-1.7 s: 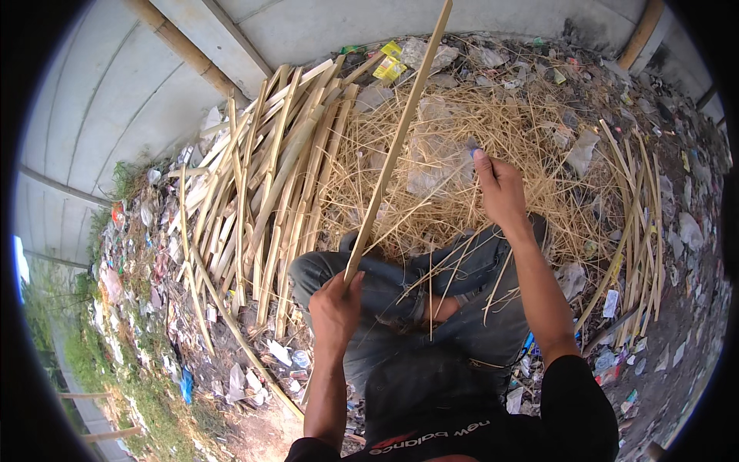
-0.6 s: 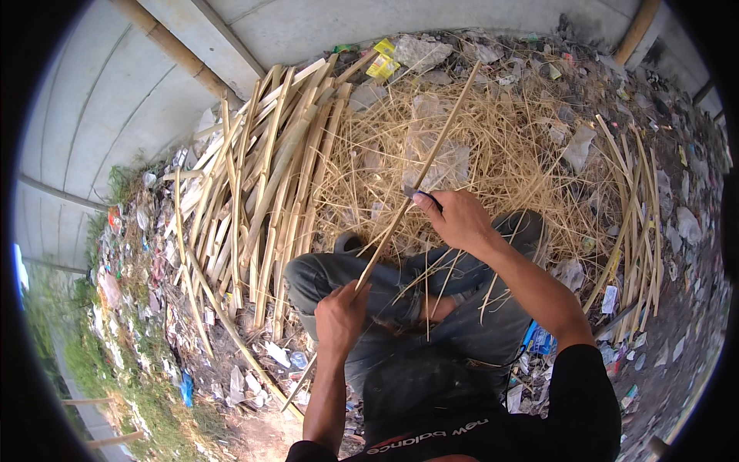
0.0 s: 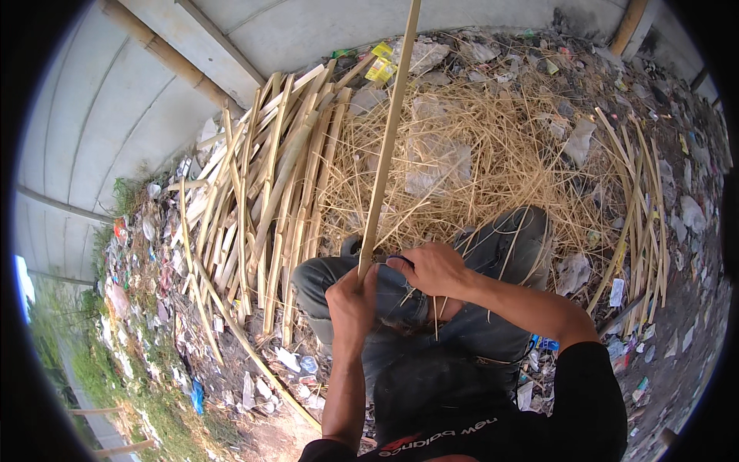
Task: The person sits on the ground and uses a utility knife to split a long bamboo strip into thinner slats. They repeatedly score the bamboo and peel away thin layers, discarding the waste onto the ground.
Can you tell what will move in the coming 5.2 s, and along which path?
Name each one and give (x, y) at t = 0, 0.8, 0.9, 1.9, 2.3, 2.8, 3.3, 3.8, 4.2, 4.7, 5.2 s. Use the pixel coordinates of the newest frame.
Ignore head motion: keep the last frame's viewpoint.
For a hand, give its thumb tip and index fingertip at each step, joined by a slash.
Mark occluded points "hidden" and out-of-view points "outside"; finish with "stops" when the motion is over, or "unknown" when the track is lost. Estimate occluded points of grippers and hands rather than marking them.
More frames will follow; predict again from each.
long flat bamboo strip: (375, 208) (395, 240) (395, 238) (392, 250) (413, 215) (411, 218) (409, 217) (413, 220) (414, 224) (412, 217) (409, 202)
blue utility knife: (398, 261) (418, 220) (412, 236) (421, 230) (452, 199) (459, 190) (433, 219) (442, 239) (433, 236) (426, 246) (410, 270)
left hand: (376, 269)/(370, 272) (380, 280)/(375, 279) (380, 279)/(376, 278) (390, 279)/(375, 262) (380, 304)/(364, 277) (383, 311)/(370, 289) (385, 311)/(372, 290) (388, 315)/(377, 294) (390, 312)/(376, 293) (388, 306)/(377, 287) (374, 280)/(382, 275)
right hand: (394, 253)/(412, 257) (414, 216)/(432, 236) (408, 229)/(426, 246) (403, 240)/(419, 256) (425, 208)/(429, 219) (451, 187)/(457, 202) (422, 220)/(435, 235) (428, 215)/(452, 246) (417, 237)/(436, 251) (408, 255)/(433, 264) (394, 273)/(415, 281)

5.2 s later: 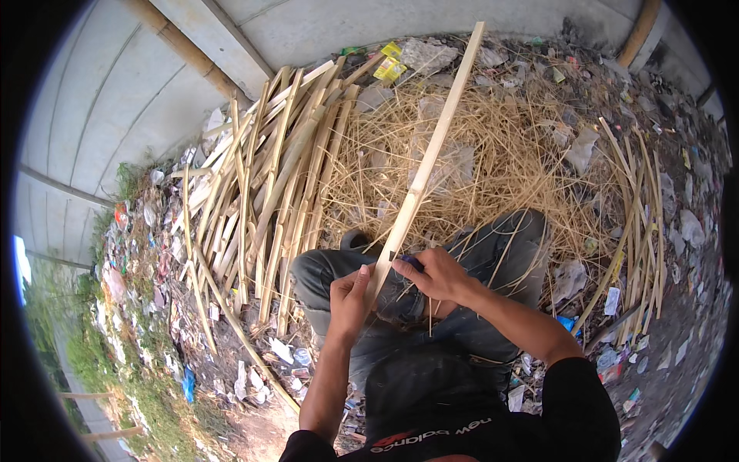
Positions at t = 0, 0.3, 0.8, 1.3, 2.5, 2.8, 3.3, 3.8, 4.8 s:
long flat bamboo strip: (413, 196) (416, 169) (349, 103) (251, 131) (270, 240) (303, 268) (385, 274) (376, 271) (375, 306)
blue utility knife: (410, 263) (409, 250) (379, 269) (444, 205) (485, 220) (452, 228) (464, 208) (442, 205) (487, 156)
left hand: (374, 271)/(382, 267) (373, 246)/(383, 248) (335, 144)/(349, 147) (271, 152)/(274, 150) (346, 228)/(322, 226) (365, 231)/(344, 233) (415, 305)/(399, 292) (382, 283)/(365, 260) (372, 326)/(361, 299)
right hand: (395, 265)/(414, 276) (392, 257)/(415, 262) (365, 287)/(389, 275) (420, 218)/(427, 211) (465, 204)/(481, 198) (434, 216)/(443, 214) (441, 197)/(443, 209) (436, 206)/(435, 221) (491, 156)/(498, 178)

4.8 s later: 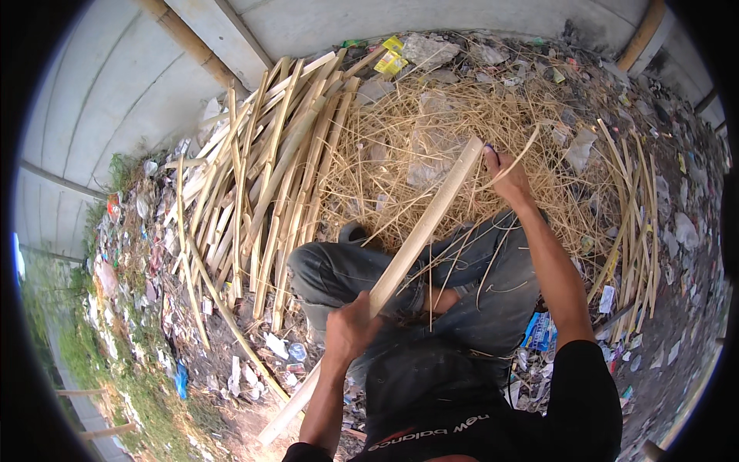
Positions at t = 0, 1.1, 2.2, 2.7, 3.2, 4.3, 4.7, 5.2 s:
long flat bamboo strip: (375, 300) (388, 276) (371, 283) (380, 275) (392, 294) (382, 301) (381, 289) (373, 300)
blue utility knife: (490, 151) (412, 270) (423, 234) (400, 262) (426, 247) (467, 182) (407, 268) (427, 230)
left hand: (373, 321)/(361, 293) (390, 291)/(383, 271) (375, 293)/(384, 291) (387, 281)/(391, 286) (398, 295)/(404, 291) (384, 315)/(390, 300) (386, 299)/(390, 299) (381, 309)/(382, 298)
right hand: (493, 151)/(500, 174) (408, 269)/(428, 271) (414, 240)/(430, 241) (392, 273)/(416, 267) (418, 252)/(438, 255) (442, 184)/(446, 191) (404, 263)/(417, 261) (423, 229)/(442, 235)

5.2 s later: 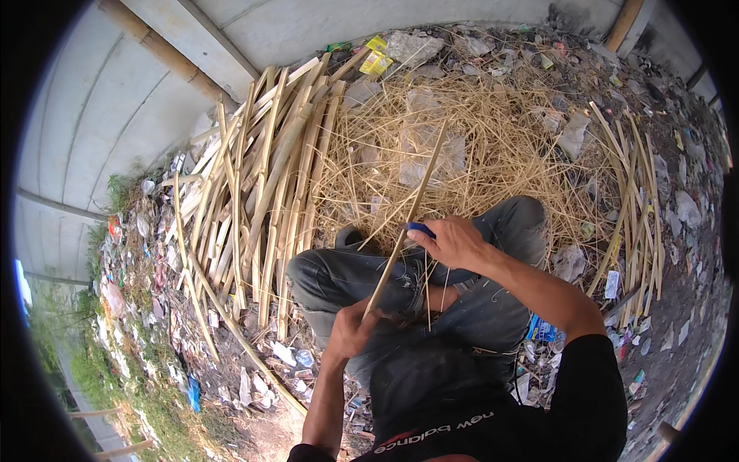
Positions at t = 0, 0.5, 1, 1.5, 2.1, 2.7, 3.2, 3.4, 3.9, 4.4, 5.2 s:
long flat bamboo strip: (372, 304) (371, 309) (377, 293) (374, 295) (381, 285) (389, 296) (379, 279) (377, 277) (372, 284) (370, 271) (371, 307)
blue utility knife: (420, 230) (451, 182) (453, 184) (426, 203) (395, 288) (505, 133) (462, 154) (441, 198) (478, 159) (403, 249) (485, 150)
left hand: (380, 312)/(381, 301) (371, 326)/(373, 317) (375, 314)/(377, 302) (380, 299)/(381, 298) (387, 291)/(387, 291) (380, 321)/(380, 300) (380, 300)/(370, 278) (382, 295)/(367, 274) (379, 296)/(362, 280) (383, 285)/(362, 268) (372, 327)/(357, 308)
right hand: (416, 229)/(436, 233) (447, 185)/(461, 198) (444, 188)/(458, 201) (413, 214)/(433, 223) (390, 292)/(410, 283) (496, 122)/(492, 149) (438, 158)/(437, 163) (410, 211)/(422, 189) (467, 166)/(469, 172) (398, 255)/(417, 247) (481, 150)/(489, 171)

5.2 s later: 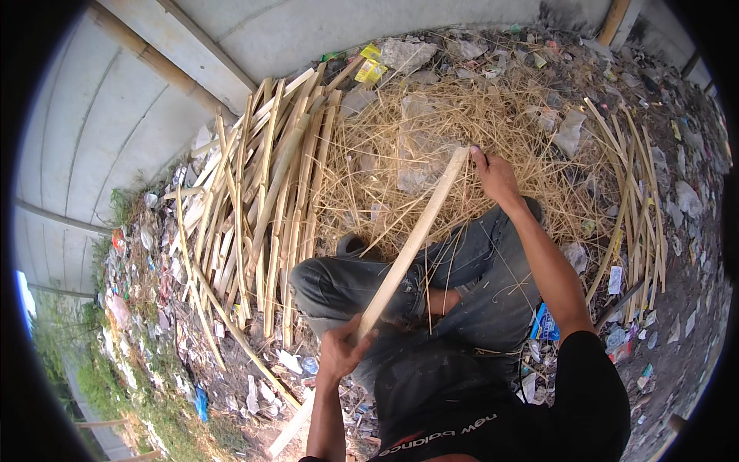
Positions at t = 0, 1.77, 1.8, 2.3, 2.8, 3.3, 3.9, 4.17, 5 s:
long flat bamboo strip: (372, 314) (392, 285) (395, 285) (425, 284) (400, 303) (387, 311) (388, 334) (392, 338) (374, 303)
blue utility knife: (478, 154) (507, 164) (500, 167) (448, 244) (414, 283) (406, 282) (456, 167) (464, 156) (486, 111)
left hand: (374, 333)/(359, 315) (385, 317)/(367, 297) (391, 313)/(373, 292) (426, 304)/(410, 278) (409, 299)/(399, 300) (395, 315)/(383, 312) (392, 352)/(380, 348) (394, 357)/(384, 351) (369, 338)/(362, 333)
right hand: (474, 153)/(483, 174) (500, 152)/(496, 169) (488, 160)/(486, 176) (423, 255)/(430, 255) (410, 286)/(420, 283) (401, 287)/(412, 278) (447, 176)/(464, 182) (454, 161)/(478, 168) (475, 113)/(487, 135)

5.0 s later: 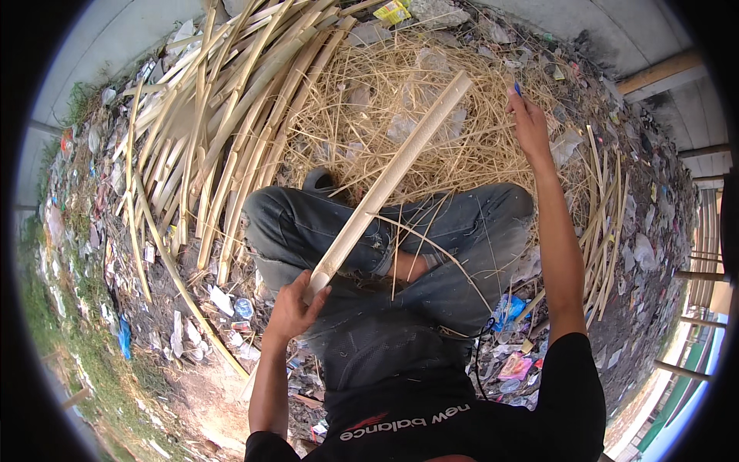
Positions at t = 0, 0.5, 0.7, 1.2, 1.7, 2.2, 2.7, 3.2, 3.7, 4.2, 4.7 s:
long flat bamboo strip: (338, 252) (332, 232) (335, 227) (342, 233) (391, 279) (412, 273) (428, 271) (438, 270) (448, 265) (449, 266) (454, 265)
blue utility knife: (518, 95) (562, 128) (426, 215) (487, 152) (542, 190) (525, 251) (497, 254) (492, 259) (488, 263) (483, 267) (481, 270)
left hand: (326, 291)/(318, 283) (328, 265)/(317, 259) (329, 262)/(318, 256) (333, 268)/(320, 259) (373, 290)/(356, 290) (394, 283)/(374, 281) (414, 277)/(398, 274) (443, 274)/(428, 266) (443, 276)/(439, 261) stops
right hand: (509, 92)/(507, 117) (522, 116)/(543, 121) (420, 231)/(433, 207) (478, 159)/(479, 160) (539, 192)/(532, 210) (526, 246)/(524, 260) (499, 253)/(496, 264) (490, 259)/(487, 271) (496, 257)/(490, 270) (488, 260)/(486, 271) (482, 259)/(480, 288)

